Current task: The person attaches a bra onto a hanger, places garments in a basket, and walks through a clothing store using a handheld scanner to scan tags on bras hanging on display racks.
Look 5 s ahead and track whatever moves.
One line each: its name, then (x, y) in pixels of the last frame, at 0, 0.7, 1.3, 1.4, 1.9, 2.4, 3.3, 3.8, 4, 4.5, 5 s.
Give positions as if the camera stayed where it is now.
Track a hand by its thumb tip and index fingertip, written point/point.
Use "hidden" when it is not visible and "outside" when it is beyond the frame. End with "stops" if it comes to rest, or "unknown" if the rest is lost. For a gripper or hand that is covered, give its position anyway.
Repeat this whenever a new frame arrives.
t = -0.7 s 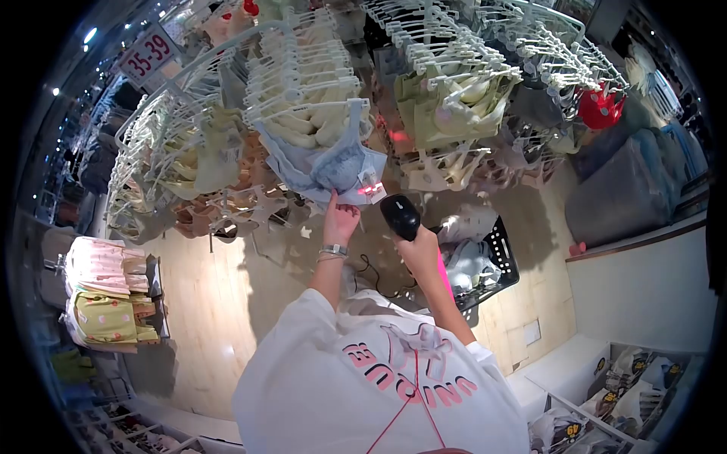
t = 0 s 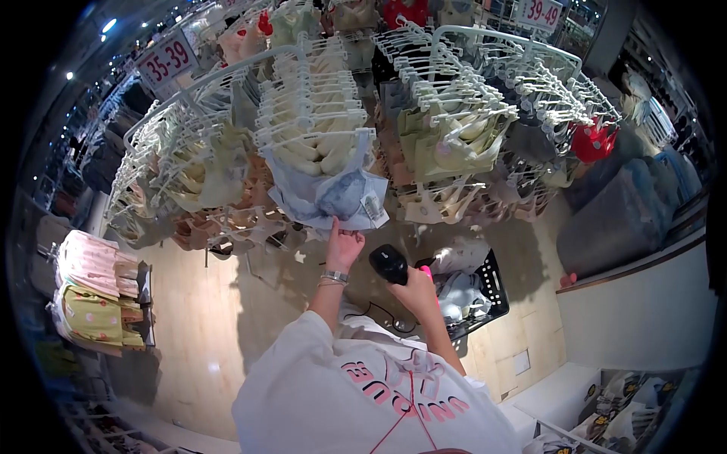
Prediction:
black handheld barcode scanner: (389, 263) (362, 254) (344, 240) (341, 238) (321, 235) (321, 234) (348, 261) (392, 287) (402, 296) (413, 285) (409, 275)
light blue bra on a white hanger: (329, 197) (326, 195) (323, 192) stops
left hand: (334, 217)/(343, 217) (334, 219)/(345, 215) (327, 211)/(331, 211) (323, 208)/(329, 210) (306, 207)/(309, 209) (309, 207)/(309, 204) (304, 222)/(304, 218) (319, 240)/(321, 238) (339, 251)/(342, 250) (340, 256)/(341, 254) (314, 215)/(318, 215)
right hand: (390, 285)/(400, 275) (367, 275)/(374, 264) (346, 260)/(353, 248) (343, 258)/(350, 246) (326, 253)/(331, 242) (325, 252)/(331, 241) (353, 278)/(358, 266) (396, 305)/(402, 289) (403, 314)/(409, 297) (412, 300)/(420, 282) (407, 290)/(419, 273)

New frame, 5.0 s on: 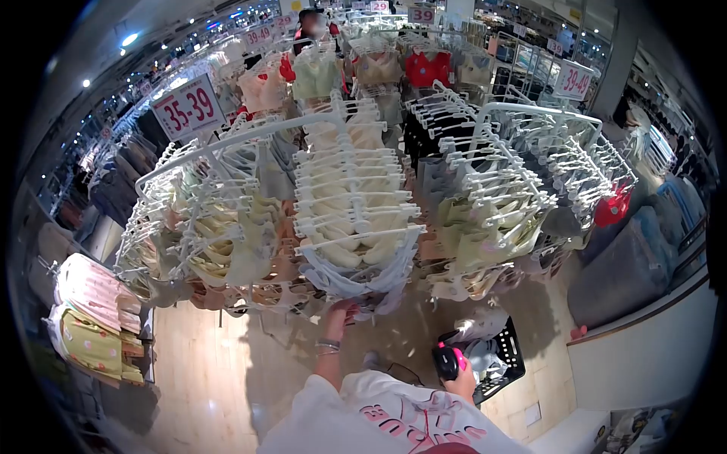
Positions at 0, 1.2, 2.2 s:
left hand: (350, 302)/(354, 302) outside (477, 340)/(481, 339)

